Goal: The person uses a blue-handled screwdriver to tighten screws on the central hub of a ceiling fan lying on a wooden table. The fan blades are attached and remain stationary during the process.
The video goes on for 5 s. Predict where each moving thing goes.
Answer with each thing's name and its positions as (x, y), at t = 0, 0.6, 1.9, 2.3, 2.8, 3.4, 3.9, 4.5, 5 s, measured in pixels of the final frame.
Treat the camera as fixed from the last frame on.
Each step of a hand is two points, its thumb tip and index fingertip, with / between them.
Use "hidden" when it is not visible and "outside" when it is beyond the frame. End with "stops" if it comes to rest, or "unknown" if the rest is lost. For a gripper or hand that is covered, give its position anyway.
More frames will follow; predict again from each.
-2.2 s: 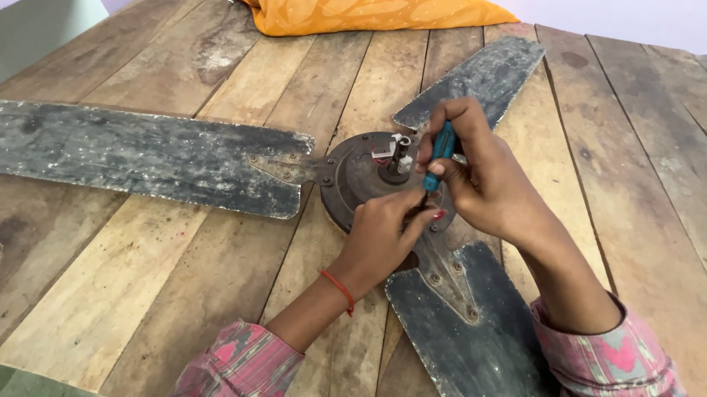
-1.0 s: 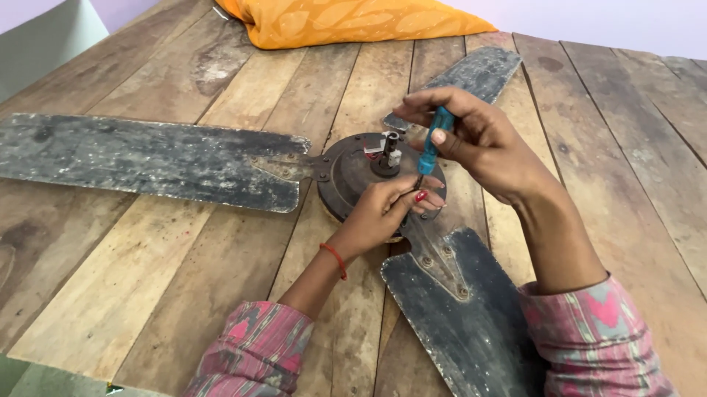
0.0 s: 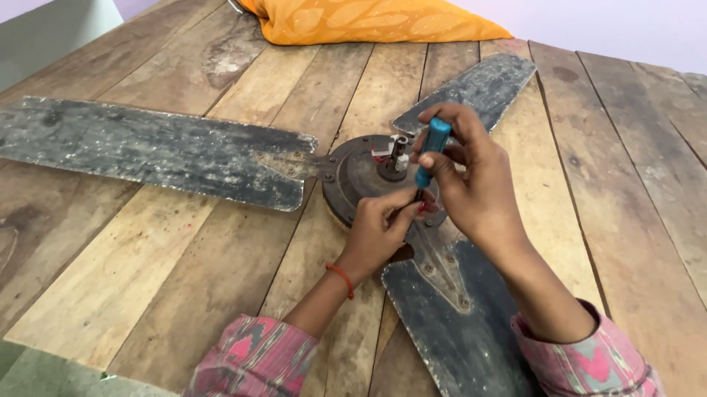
blue-handled screwdriver: (425, 173) (432, 164) (416, 146) (376, 158) (379, 153) (382, 156) stops
left hand: (418, 204)/(429, 194) (368, 201)/(367, 170) (333, 239)/(300, 174) (357, 223)/(328, 158) (357, 224)/(332, 162) stops
right hand: (424, 156)/(426, 121) (432, 154)/(435, 96) (416, 131)/(414, 79) (375, 141)/(377, 95) (374, 136)/(390, 85) (368, 148)/(391, 88) (377, 142)/(395, 80) (377, 138)/(388, 96) (375, 144)/(401, 86)

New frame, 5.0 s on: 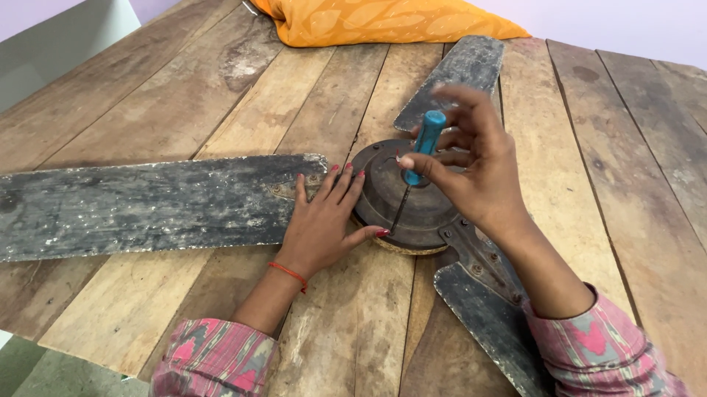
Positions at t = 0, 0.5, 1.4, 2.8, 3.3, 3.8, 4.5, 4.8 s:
blue-handled screwdriver: (415, 170) (417, 167) (410, 168) (414, 166) (414, 170) (467, 203) (450, 220) (450, 221)
left hand: (383, 235)/(358, 172) (384, 235)/(358, 172) (384, 235)/(358, 172) (382, 235)/(357, 173) (378, 235)/(360, 174) (324, 169)/(347, 230) (339, 172)/(350, 241) (338, 171)/(349, 240)
right hand: (406, 158)/(433, 100) (411, 152)/(433, 88) (413, 160)/(415, 101) (410, 155)/(434, 105) (416, 152)/(420, 107) (494, 112)/(450, 158) (458, 138)/(429, 187) (454, 141)/(427, 187)

